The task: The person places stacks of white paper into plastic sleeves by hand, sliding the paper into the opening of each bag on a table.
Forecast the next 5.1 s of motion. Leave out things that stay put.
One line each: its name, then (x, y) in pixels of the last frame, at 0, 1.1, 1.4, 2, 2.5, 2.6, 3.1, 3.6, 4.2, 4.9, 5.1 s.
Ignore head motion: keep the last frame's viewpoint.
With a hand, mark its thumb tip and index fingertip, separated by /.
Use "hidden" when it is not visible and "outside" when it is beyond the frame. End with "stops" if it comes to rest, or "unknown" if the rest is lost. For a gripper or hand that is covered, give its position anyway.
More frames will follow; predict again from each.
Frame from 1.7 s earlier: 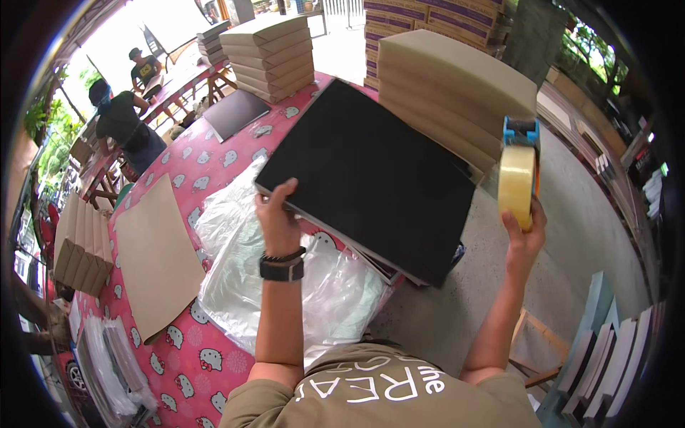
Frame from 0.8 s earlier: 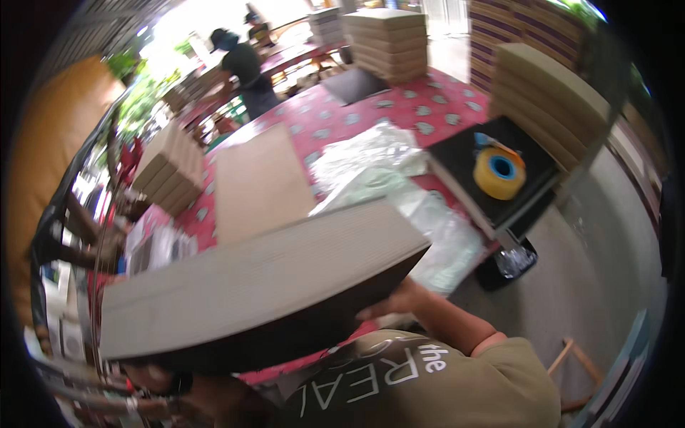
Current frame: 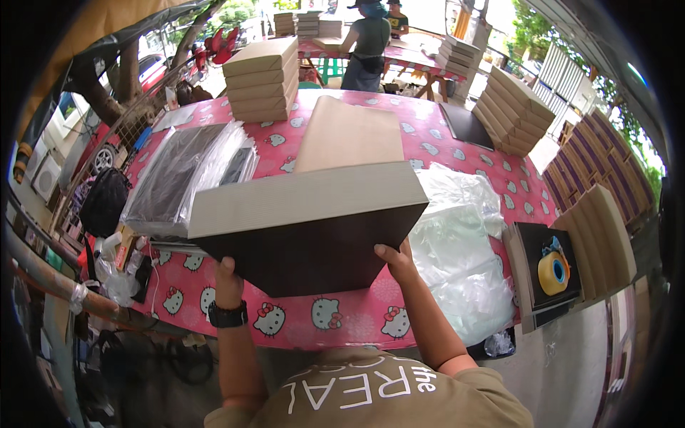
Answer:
stack of black and white paper boards: (310, 230) (307, 228) (306, 228) (322, 212) (324, 207) (314, 194) (248, 223) (281, 219) (304, 225) (377, 242) (360, 259)
left hand: (225, 259)/(232, 234) (245, 223)/(238, 206) (245, 221)/(237, 205) (290, 268)/(260, 223) (286, 291)/(275, 256) (285, 286)/(273, 256) (289, 290)/(271, 263) (255, 305)/(237, 265) (241, 277)/(201, 240) (354, 330)/(285, 243) (343, 338)/(276, 274)
right hand: (375, 249)/(377, 216) (369, 216)/(380, 189) (369, 215)/(379, 190) (387, 200)/(391, 188) (397, 216)/(399, 188) (396, 205)/(405, 167) (279, 244)/(289, 182) (359, 227)/(357, 199) (347, 282)/(337, 260) (330, 319)/(316, 294) (337, 327)/(320, 304)

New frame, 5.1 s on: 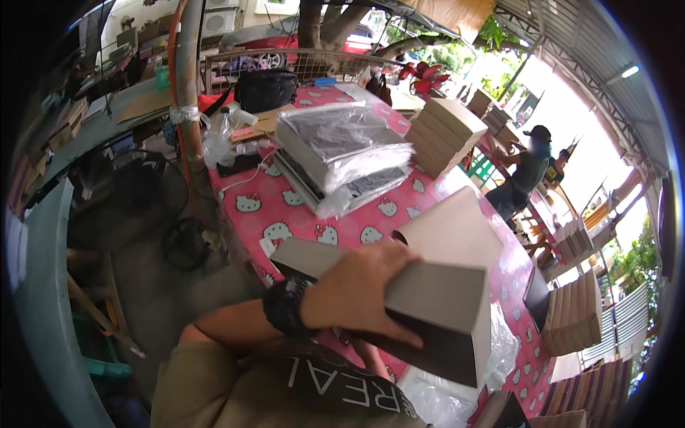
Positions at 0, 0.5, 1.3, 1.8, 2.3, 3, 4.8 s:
stack of black and white paper boards: (423, 310) (283, 281) (311, 295) (316, 294) (333, 287) (338, 288) (333, 295)
left hand: (411, 339)/(416, 265) (223, 257)/(232, 254) (240, 332)/(264, 332) (249, 303)/(255, 309) (285, 324)/(286, 325) (332, 203)/(334, 195) (319, 260)/(324, 237)
right hand: (337, 342)/(343, 316) (360, 302)/(364, 291) (415, 306)/(411, 305) (382, 329)/(387, 321) (405, 290)/(407, 289) (402, 291)/(407, 290) (422, 298)/(422, 288)

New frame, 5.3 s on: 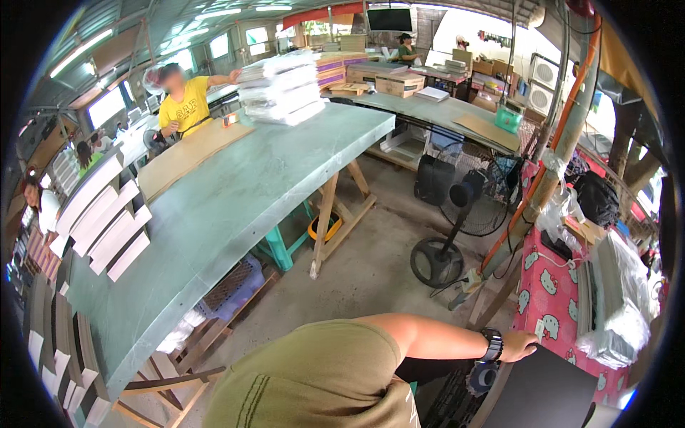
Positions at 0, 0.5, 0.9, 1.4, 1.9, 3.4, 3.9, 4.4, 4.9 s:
stack of black and white paper boards: (541, 394) (535, 400) (531, 403) (512, 423) (505, 416) (519, 415) (518, 412) (522, 413) (530, 411)
left hand: (533, 349)/(536, 340) (543, 346)/(534, 349) (568, 354)/(562, 359) (578, 381)/(576, 387) (581, 374)/(578, 380) (586, 364)/(583, 373) (582, 364)/(584, 368) (582, 362)/(581, 371) (519, 321)/(521, 331)

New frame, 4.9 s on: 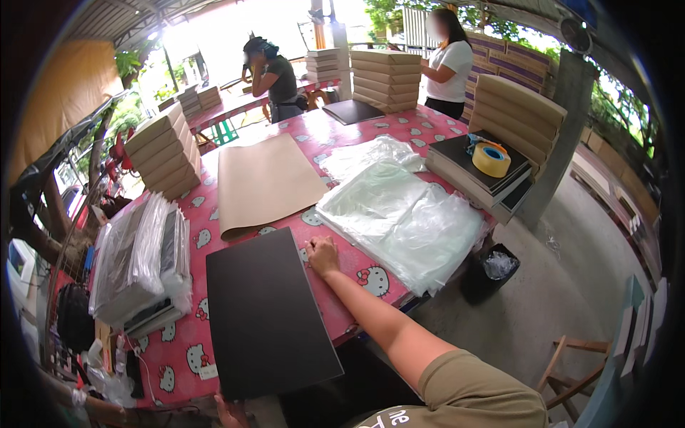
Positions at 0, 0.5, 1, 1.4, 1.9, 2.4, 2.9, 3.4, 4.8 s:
stack of black and white paper boards: (268, 312) (265, 309) (268, 316) (262, 318) (283, 332) (279, 327) (290, 330) (286, 330) (268, 345)
clear plastic sleeve: hidden hidden hidden hidden hidden hidden hidden (392, 228) (339, 410)
left hand: (219, 399)/(223, 385) (226, 393)/(226, 383) (228, 391)/(241, 382) (228, 386)/(239, 378) (259, 410)/(268, 397) (291, 412)/(279, 395) (298, 411)/(284, 394) (299, 409)/(282, 392) (303, 427)/(304, 426)
right hand: (306, 243)/(310, 247) (332, 295)/(333, 290) (345, 302)/(349, 298) (340, 337)/(341, 335) (363, 362)/(359, 346) (365, 368)/(357, 339) (392, 292)/(389, 283) (408, 236)/(410, 227) (371, 370)/(363, 382)

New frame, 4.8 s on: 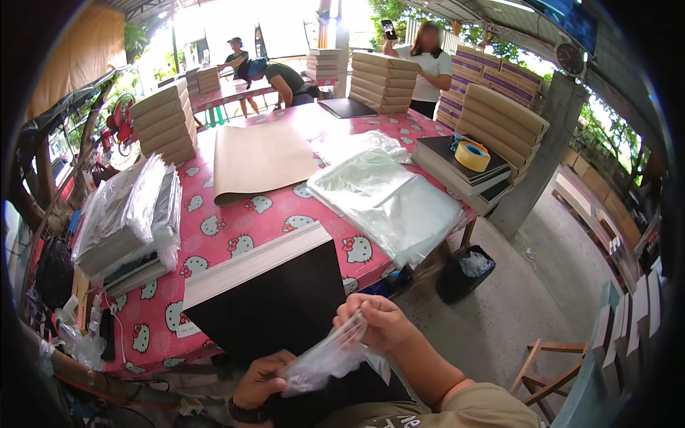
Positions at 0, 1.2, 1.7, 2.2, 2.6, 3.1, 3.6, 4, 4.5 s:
clear plastic sleeve: (326, 358) (257, 394) (259, 313) (298, 335) (296, 355) (301, 378) (365, 396) stops
left hand: (288, 376)/(288, 380) (182, 372)/(185, 350) (187, 327)/(164, 300) (188, 348)/(181, 335) (184, 363)/(193, 352) (253, 385)/(260, 387) (240, 371)/(247, 369) (254, 363)/(256, 358) (256, 363)/(257, 359)
right hand: (364, 303)/(355, 317) (371, 370)/(357, 386) (345, 259)/(336, 233) (357, 277)/(357, 280) (361, 293)/(344, 284) (366, 336)/(358, 336) (356, 308)/(348, 307) (338, 312)/(325, 316) (344, 313)/(331, 319)

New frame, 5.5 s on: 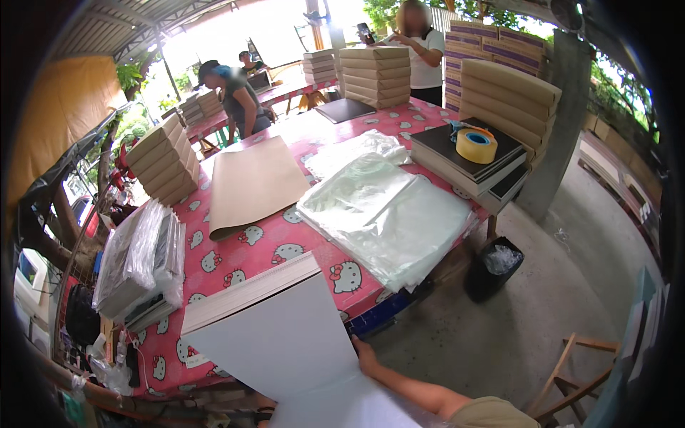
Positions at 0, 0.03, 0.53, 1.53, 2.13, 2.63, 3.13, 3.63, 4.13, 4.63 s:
stack of black and white paper boards: (278, 326) (278, 328) (262, 333) (264, 335) (267, 333) (275, 330) (273, 327) (217, 343) stops
clear plastic sleeve: (359, 407) (357, 408) outside (346, 424) outside outside stops
clear plastic sleeve: hidden hidden hidden hidden hidden (369, 221) (378, 213) (320, 352) (282, 376) (260, 394)
right hand: (355, 337)/(343, 344) (355, 337)/(343, 344) (347, 341)/(339, 347) (342, 345)/(339, 346) (343, 345)/(338, 345) (387, 279)/(388, 275) (421, 196)/(424, 195) (304, 376)/(292, 367) (297, 342)/(291, 333) (261, 372)/(253, 361)

